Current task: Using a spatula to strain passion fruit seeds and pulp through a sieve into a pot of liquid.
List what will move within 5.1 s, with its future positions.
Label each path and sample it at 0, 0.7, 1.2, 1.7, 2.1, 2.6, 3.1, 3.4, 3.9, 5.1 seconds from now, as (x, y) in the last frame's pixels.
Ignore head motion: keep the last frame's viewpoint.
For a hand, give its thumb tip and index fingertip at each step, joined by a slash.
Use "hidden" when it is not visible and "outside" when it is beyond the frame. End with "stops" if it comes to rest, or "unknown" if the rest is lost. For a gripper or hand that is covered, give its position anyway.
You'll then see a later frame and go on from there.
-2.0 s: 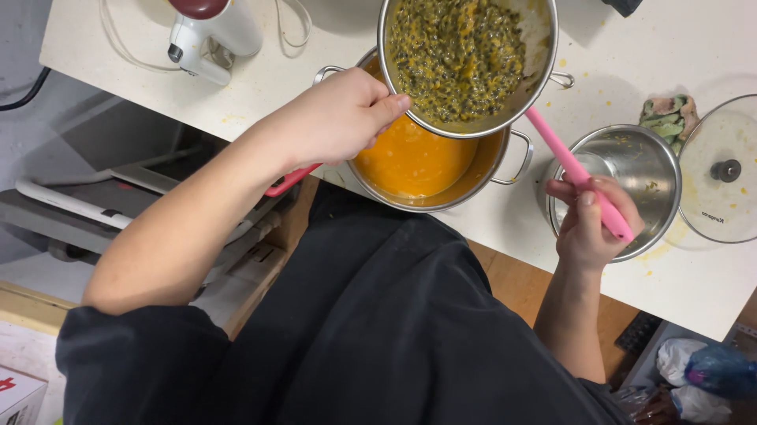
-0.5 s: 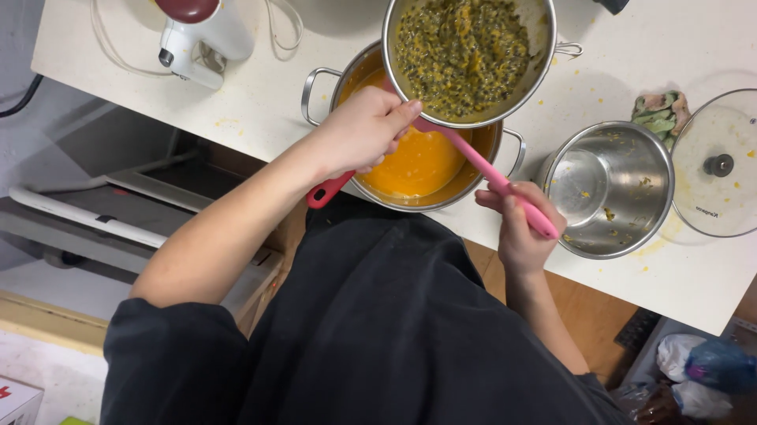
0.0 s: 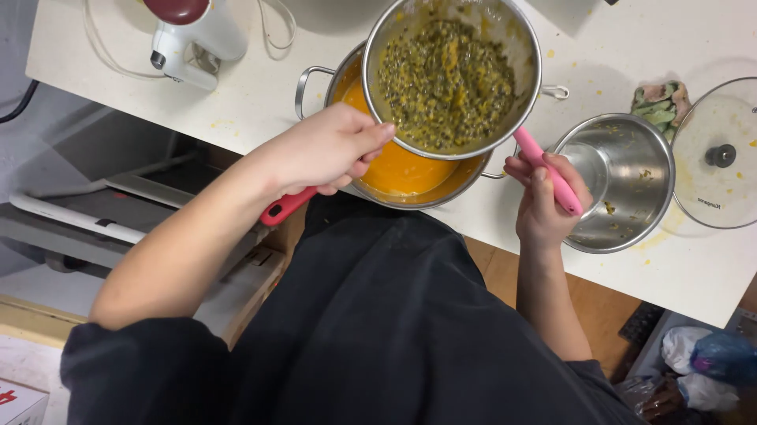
metal sieve with red handle: (451, 76) (454, 59) (452, 64) (441, 65) (435, 63) (408, 53) (418, 69) (420, 63) (419, 69) outside
pink silicone spatula: (530, 148) (487, 168) (493, 170) (495, 163) (490, 180) (514, 187) (569, 155) (486, 101) (524, 100) (556, 165)
left hand: (393, 121)/(364, 154) (400, 106)/(370, 142) (405, 120)/(375, 153) (398, 120)/(375, 155) (396, 120)/(375, 153) (374, 128)/(358, 163) (381, 129)/(363, 159) (379, 124)/(359, 150) (379, 122)/(361, 148) outside
right hand: (542, 167)/(544, 151) (523, 206)/(523, 197) (524, 198)/(523, 191) (518, 196)/(520, 189) (522, 217)/(517, 210) (573, 209)/(563, 212) (641, 202)/(629, 198) (548, 122)/(531, 120) (553, 154)/(553, 133) (594, 235)/(585, 219)

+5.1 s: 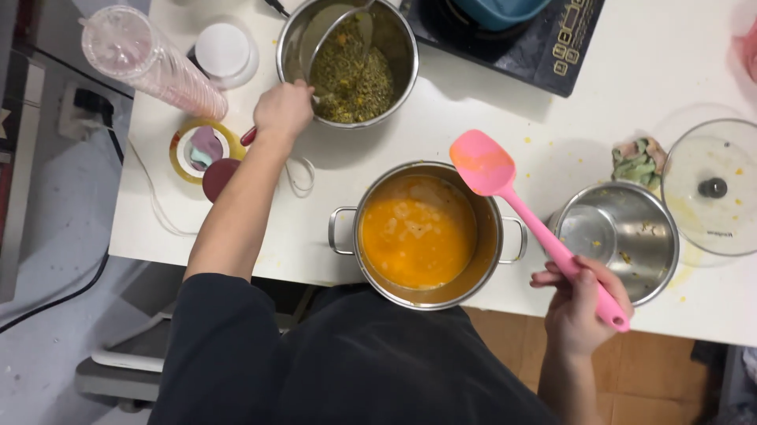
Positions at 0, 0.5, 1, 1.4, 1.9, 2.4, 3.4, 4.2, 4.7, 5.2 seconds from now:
metal sieve with red handle: (335, 45) (339, 42) (344, 32) (346, 36) (350, 32) (351, 31) (350, 22) (347, 32) (348, 34) (339, 26)
pink silicone spatula: (535, 226) (434, 108) (357, 51) (373, 57) (366, 94) (381, 99) (404, 83) (395, 88) (394, 92) (391, 112)
left hand: (310, 89)/(298, 96) (315, 86)/(302, 92) (319, 85)/(305, 93) (319, 83)/(305, 91) (316, 78)/(303, 85) (313, 71)/(304, 78) (314, 69)/(305, 76) (303, 85)/(302, 83) stops
right hand: (588, 272)/(576, 262) (455, 151)/(458, 127) (366, 74)/(352, 60) (399, 104)/(378, 90) (398, 139)/(389, 126) (419, 151)/(401, 141) (430, 119)/(425, 108) (419, 122)/(409, 111) (414, 129)/(406, 116) (412, 135)/(406, 122)

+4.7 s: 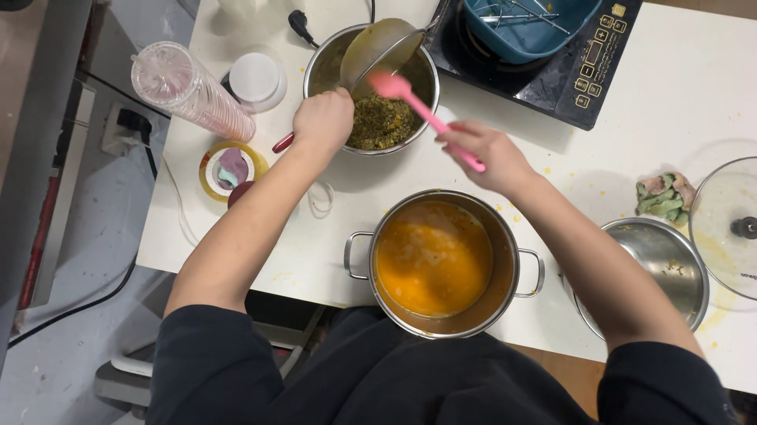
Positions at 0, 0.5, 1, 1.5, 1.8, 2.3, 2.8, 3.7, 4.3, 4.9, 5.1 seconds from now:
metal sieve with red handle: (380, 54) (370, 47) (349, 55) (360, 132) (376, 185) (396, 203) (395, 206) stops
pink silicone spatula: (426, 114) (422, 134) (445, 130) (573, 241) (560, 313) (470, 315) (455, 328) (429, 311) (424, 313) (426, 301) (433, 289)
left hand: (336, 107)/(333, 105) (331, 107)/(329, 103) (332, 106)/(325, 116) (351, 190)/(358, 208) (364, 244)/(369, 260) (377, 251)/(381, 267) stops
right hand: (446, 152)/(438, 139) (444, 158)/(437, 145) (454, 162)/(451, 150) (641, 282)/(632, 278) (585, 352)/(595, 349) (470, 353)/(476, 345) (452, 357)/(454, 341) (419, 349)/(407, 335) (414, 349)/(401, 337) (413, 335)/(401, 325) (413, 326)/(407, 313)

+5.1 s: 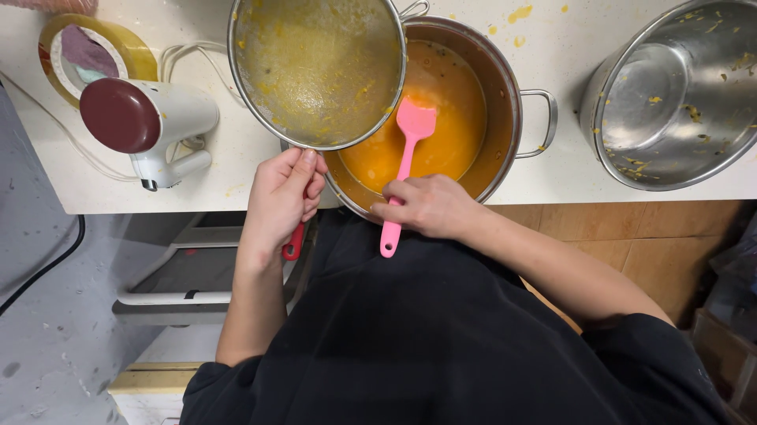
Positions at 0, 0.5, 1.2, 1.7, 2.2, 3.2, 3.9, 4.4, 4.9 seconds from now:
metal sieve with red handle: (317, 65) (321, 62) (322, 59) (323, 62) (325, 62) (319, 77) (312, 84) (355, 90) (296, 73)
pink silicone spatula: (405, 169) (412, 143) (416, 122) (417, 127) (426, 131) (442, 134) (510, 244) (525, 150) (630, 188)
left hand: (311, 152)/(322, 172) (312, 152)/(324, 172) (313, 152)/(324, 172) (313, 154)/(325, 174) (315, 156)/(327, 178) (316, 167)/(328, 188) (319, 170)/(335, 190) (350, 177)/(361, 193) (309, 168)/(326, 186)
right hand: (388, 223)/(378, 210) (400, 193)/(383, 181) (403, 177)/(385, 167) (408, 182)/(387, 171) (417, 184)/(398, 174) (433, 188)/(417, 183) (508, 318)/(507, 330) (584, 160)/(576, 153) (723, 216)/(722, 212)

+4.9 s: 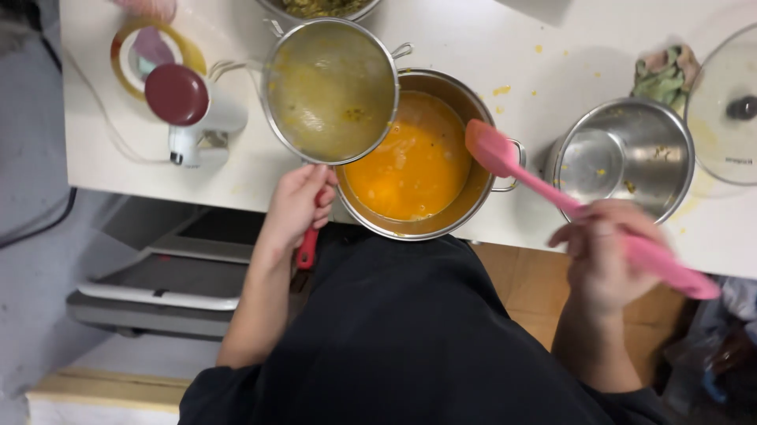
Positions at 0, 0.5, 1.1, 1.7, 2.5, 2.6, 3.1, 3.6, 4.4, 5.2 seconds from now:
metal sieve with red handle: (330, 92) (361, 86) (368, 83) (371, 84) (372, 85) (372, 86) (372, 87) (370, 87) (363, 89) (373, 100)
pink silicone spatula: (562, 201) (406, 205) (404, 177) (406, 171) (412, 163) (413, 162) (421, 161) (423, 161) (421, 169) (411, 221)
left hand: (322, 166)/(331, 184) (337, 158)/(342, 177) (339, 156)/(343, 175) (341, 156)/(345, 175) (341, 157)/(345, 175) (341, 156)/(345, 175) (342, 157)/(346, 176) (340, 158)/(346, 177) (338, 161)/(343, 180) (347, 166)/(351, 186)
right hand: (622, 221)/(621, 219) (378, 251)/(391, 237) (381, 215)/(386, 204) (372, 213)/(384, 194) (382, 191)/(386, 179) (381, 187)/(386, 175) (392, 184)/(393, 170) (392, 185)/(395, 174) (376, 204)/(389, 199) (365, 287)/(379, 279)

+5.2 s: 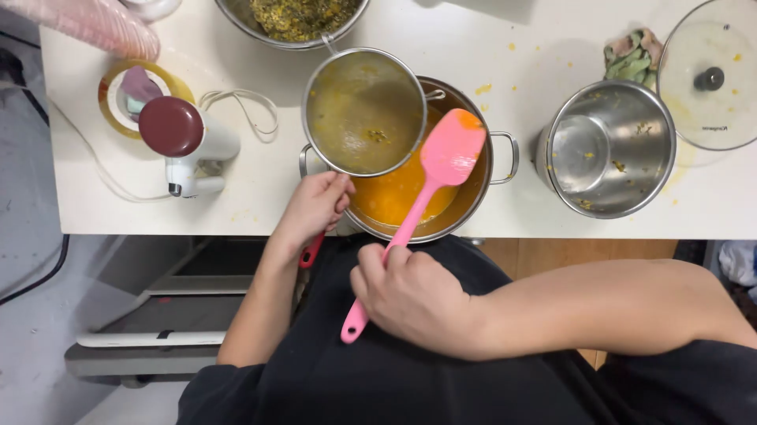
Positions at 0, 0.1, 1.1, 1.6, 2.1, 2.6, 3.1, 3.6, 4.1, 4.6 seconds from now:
metal sieve with red handle: (364, 112) (375, 116) (384, 85) (372, 83) (371, 91) (374, 96) (374, 99) stops
pink silicone spatula: (413, 217) (383, 227) (616, 114) (506, 134) (479, 129) (456, 135) (439, 140) (431, 148) (423, 152) (428, 161)
left hand: (345, 176)/(350, 194) (352, 179)/(354, 199) (359, 145)/(361, 167) (347, 132)/(350, 155) (343, 129)/(344, 153) (342, 129)/(343, 151) (341, 131)/(344, 154) stops
right hand: (376, 285)/(389, 275) (365, 298)/(374, 285) (746, 153)/(702, 138) (568, 116)/(543, 126) (519, 99)/(506, 112) (491, 104)/(479, 115) (477, 109)/(466, 123) (469, 118)/(458, 130) (463, 121)/(452, 136) (477, 131)/(463, 148)

